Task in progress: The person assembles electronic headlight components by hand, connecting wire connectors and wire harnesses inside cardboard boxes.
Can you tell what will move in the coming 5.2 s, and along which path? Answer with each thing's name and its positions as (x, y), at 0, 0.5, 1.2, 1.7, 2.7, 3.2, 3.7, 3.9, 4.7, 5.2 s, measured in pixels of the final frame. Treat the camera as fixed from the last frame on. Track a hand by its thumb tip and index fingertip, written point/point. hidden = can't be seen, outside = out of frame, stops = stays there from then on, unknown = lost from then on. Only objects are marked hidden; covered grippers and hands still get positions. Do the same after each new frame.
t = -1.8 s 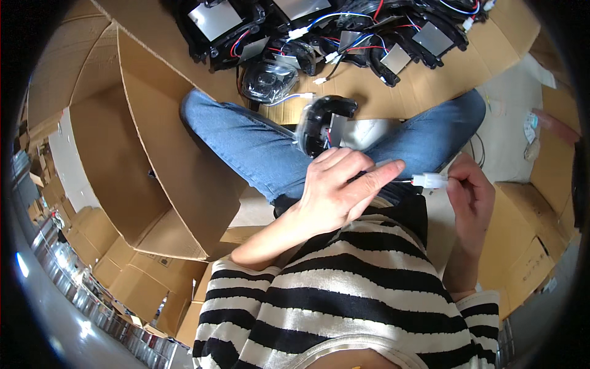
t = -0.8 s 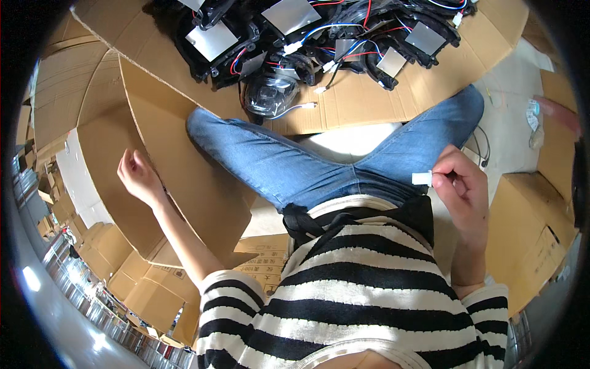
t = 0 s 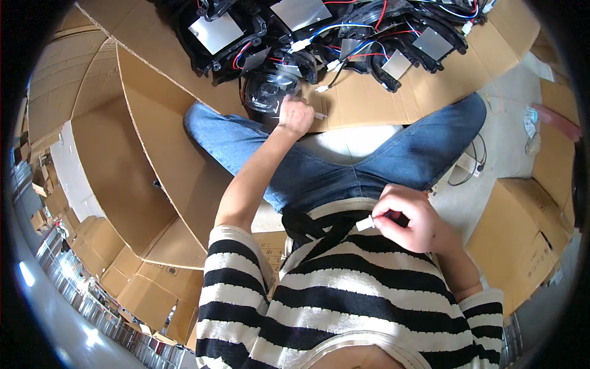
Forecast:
white plug connector on a cable: (365, 223) (364, 199) (346, 148) (351, 141) (376, 134) (367, 144) (365, 169) (379, 199) (430, 229) (429, 204)
black headlight with wires: (271, 91) (299, 83) (297, 91) (290, 89) (296, 84) (291, 87) (282, 118) (300, 118) (351, 136) (332, 146)
left hand: (306, 115)/(303, 115) (328, 134)/(328, 130) (319, 145)/(320, 139) (319, 143)/(321, 134) (305, 124)/(305, 115) (244, 88)/(249, 85) (281, 118)/(292, 108) (317, 153)/(326, 135) (371, 194)/(382, 186) (355, 191)/(366, 183)
right hand: (378, 223)/(382, 219) (378, 197)/(381, 196) (355, 149)/(356, 151) (359, 141)/(364, 140) (376, 134)/(377, 135) (370, 143)/(371, 144) (376, 166)/(377, 167) (391, 197)/(394, 198) (439, 229)/(443, 228) (442, 205)/(449, 208)

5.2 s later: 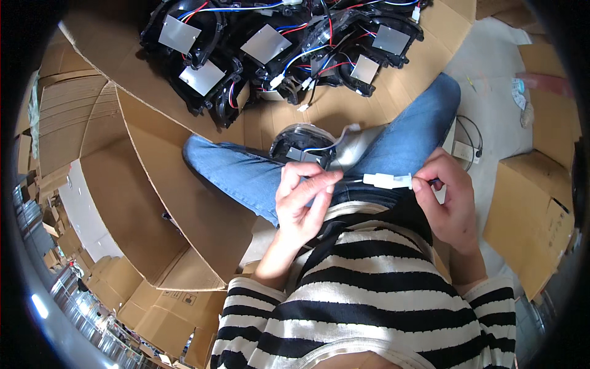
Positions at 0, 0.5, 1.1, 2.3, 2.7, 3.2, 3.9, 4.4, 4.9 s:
white plug connector on a cable: (402, 182) (409, 197) (392, 154) (423, 103) (425, 104) (423, 101) stops
black headlight with wires: (303, 149) (308, 153) (121, 234) (176, 223) (176, 223) (176, 223) (176, 223) hidden hidden
large cardboard box of headlights: (281, 54) (281, 54) (281, 54) (281, 54) (281, 54) (281, 54) (281, 54) (281, 54) outside
left hand: (332, 187)/(338, 175) (322, 208)/(326, 195) (94, 267)/(89, 260) (181, 171)/(184, 169) (184, 172)/(187, 170) (186, 171)/(187, 168) (178, 175)/(182, 174) unknown
right hand: (417, 180)/(423, 181) (422, 194)/(422, 198) (403, 161)/(399, 165) (429, 107)/(430, 112) stops

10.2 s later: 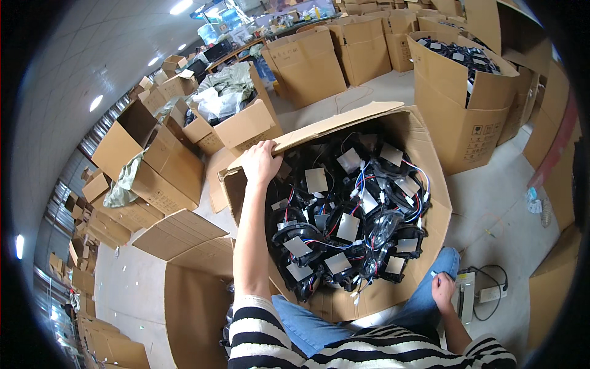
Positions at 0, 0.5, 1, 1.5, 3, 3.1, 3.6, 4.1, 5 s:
white plug connector on a cable: (433, 274) (435, 273) (434, 273) (435, 273) (435, 273) (435, 272) (435, 273) (435, 273) (445, 281)
large cardboard box of headlights: (342, 215) (343, 214) (342, 214) (342, 215) (342, 215) (342, 216) (343, 215) (342, 214) (343, 234)
left hand: (278, 155)/(273, 145) (278, 157)/(274, 148) (277, 158)/(273, 148) (278, 157)/(274, 147) (278, 158)/(274, 150) (280, 157)/(275, 148) (279, 158)/(275, 148) (277, 155)/(273, 147) (267, 206)/(272, 188)
right hand: (437, 277)/(439, 280) (438, 276)/(439, 280) (437, 276)/(439, 280) (438, 276)/(439, 279) (439, 275)/(440, 279) (439, 275)/(440, 279) (438, 276)/(439, 280) (438, 276)/(439, 279) (448, 284)/(449, 287)

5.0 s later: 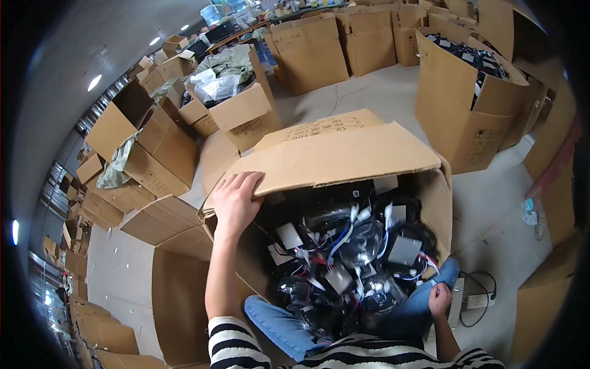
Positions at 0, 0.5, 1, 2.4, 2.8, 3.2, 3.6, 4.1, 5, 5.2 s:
white plug connector on a cable: (433, 283) (428, 281) (426, 304) (388, 347) (380, 341) (417, 335) (351, 328) (357, 331) (378, 334) (373, 331)
large cardboard box of headlights: (332, 226) (336, 225) (335, 259) stops
black headlight with wires: hidden hidden (321, 317) (326, 336) (309, 328) (318, 321) stops
left hand: (254, 194)/(260, 176) (250, 127)/(247, 114) unknown
right hand: (436, 286)/(437, 290) (429, 280)/(432, 283) (430, 306)/(430, 310) (395, 344)/(396, 345) (389, 339)/(391, 340) (417, 333)/(416, 334) (358, 329)/(360, 330) (364, 330)/(365, 332) (384, 335)/(382, 334) (380, 331)/(379, 329)

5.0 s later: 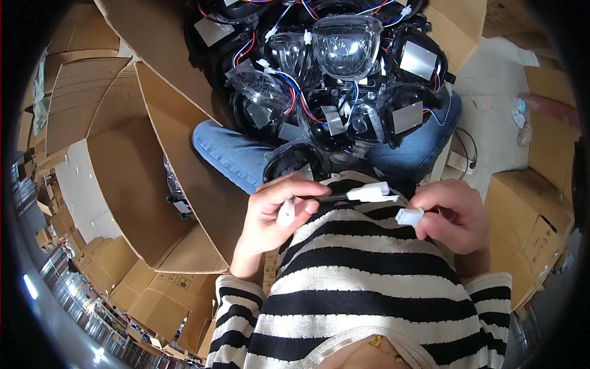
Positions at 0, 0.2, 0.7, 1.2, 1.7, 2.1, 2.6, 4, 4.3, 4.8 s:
white plug connector on a cable: (409, 217) (400, 209) (390, 217) (389, 227) (400, 209) (387, 204) (383, 201) (404, 217) (403, 216) (386, 222)
black headlight with wires: (296, 166) (295, 166) (295, 168) (293, 172) (227, 210) (169, 180) hidden hidden hidden hidden
black headlight with wires: (328, 121) (328, 121) (328, 121) (328, 121) (328, 121) (328, 121) (328, 121) (322, 136) (336, 152) (341, 151)
left hand: (317, 203)/(325, 190) (312, 208)/(320, 196) (313, 217)/(318, 215) (324, 242)/(328, 237) (109, 283)/(122, 280) (149, 184)/(152, 180) (313, 117)/(293, 113) (343, 154)/(347, 122) (360, 199)/(370, 189) (362, 246)/(372, 245)
right hand: (420, 221)/(415, 218) (413, 211)/(412, 207) (402, 212)/(405, 212) (398, 225)/(400, 220) (413, 205)/(413, 203) (400, 200)/(401, 199) (395, 196)/(395, 197) (414, 212)/(413, 211) (420, 205)/(418, 203) (401, 212)/(400, 212)

